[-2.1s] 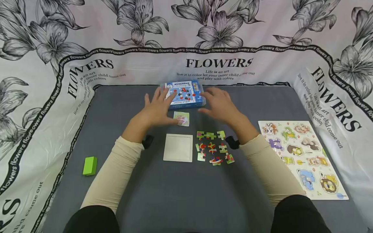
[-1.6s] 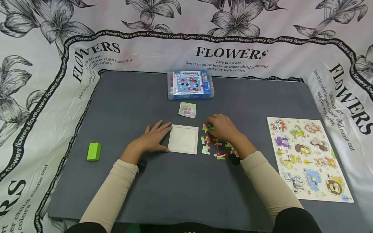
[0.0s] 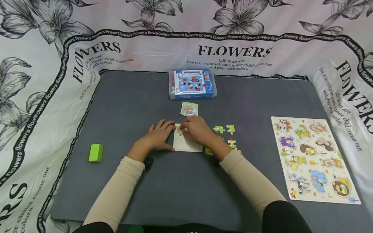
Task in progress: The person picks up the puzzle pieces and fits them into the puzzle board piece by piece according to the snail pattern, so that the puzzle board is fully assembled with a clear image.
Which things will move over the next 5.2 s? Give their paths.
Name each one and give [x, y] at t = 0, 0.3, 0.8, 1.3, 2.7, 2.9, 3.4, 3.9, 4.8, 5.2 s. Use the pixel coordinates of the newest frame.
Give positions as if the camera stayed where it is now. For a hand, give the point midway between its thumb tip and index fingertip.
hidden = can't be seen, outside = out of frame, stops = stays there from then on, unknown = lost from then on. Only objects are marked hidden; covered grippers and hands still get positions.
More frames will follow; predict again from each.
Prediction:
green edge puzzle piece: [219, 129] [219, 129] [219, 129] [218, 129] [187, 130] stops
green corner puzzle piece: [231, 129] [231, 129] [231, 129] [231, 129] [231, 129] [231, 129] [231, 129] [231, 129] [214, 129] [198, 131]
right hand: [184, 131] [193, 128] [220, 131] [220, 130] [190, 131] [190, 132] [207, 127] [233, 128] [217, 129] [200, 131]

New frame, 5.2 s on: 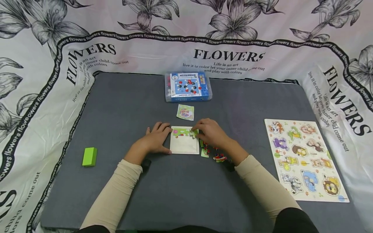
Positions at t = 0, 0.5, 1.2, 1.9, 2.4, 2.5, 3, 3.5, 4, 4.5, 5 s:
green and red edge puzzle piece: hidden hidden [204, 143] [205, 141] [187, 139] [182, 140] [176, 139] stops
right hand: [197, 134] [195, 134] [206, 139] [207, 141] [191, 140] [186, 140] [180, 141] [181, 140] [208, 138] [220, 145] [218, 144]

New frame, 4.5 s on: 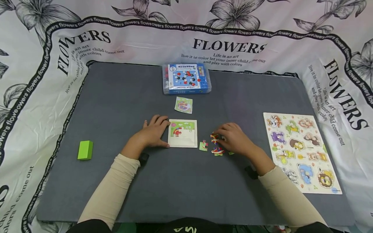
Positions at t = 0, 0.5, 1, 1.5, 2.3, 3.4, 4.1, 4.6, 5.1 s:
red and orange center puzzle piece: [214, 138] [214, 138] [192, 133] [184, 133] stops
green and cream edge puzzle piece: [226, 138] [226, 138] [226, 138] [226, 138] hidden [226, 139] [207, 134] [191, 134] [189, 132]
right hand: [218, 139] [217, 138] [196, 134] [187, 135] [196, 131] [226, 140] [208, 135] [191, 136] [192, 133]

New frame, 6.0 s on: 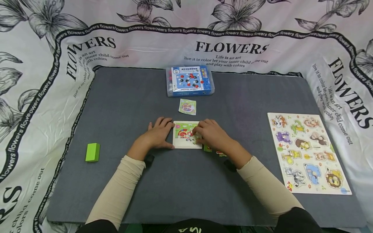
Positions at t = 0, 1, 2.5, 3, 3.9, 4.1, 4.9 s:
light green corner puzzle piece with pink tab: [207, 148] [207, 148] [207, 145] [183, 140] [179, 142] stops
right hand: [197, 138] [197, 137] [210, 145] [187, 141] [183, 143] [184, 143] [220, 151]

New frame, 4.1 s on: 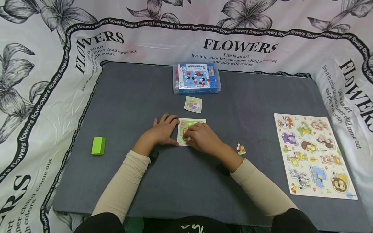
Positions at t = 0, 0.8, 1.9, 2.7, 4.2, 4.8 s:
red striped edge puzzle piece: hidden [226, 151] [205, 142] [192, 138] stops
green and red corner puzzle piece: [241, 150] [241, 150] [241, 150] [241, 150] [242, 150] [228, 145]
right hand: [189, 140] [225, 150] [208, 144] [195, 142] [241, 150] [229, 145]

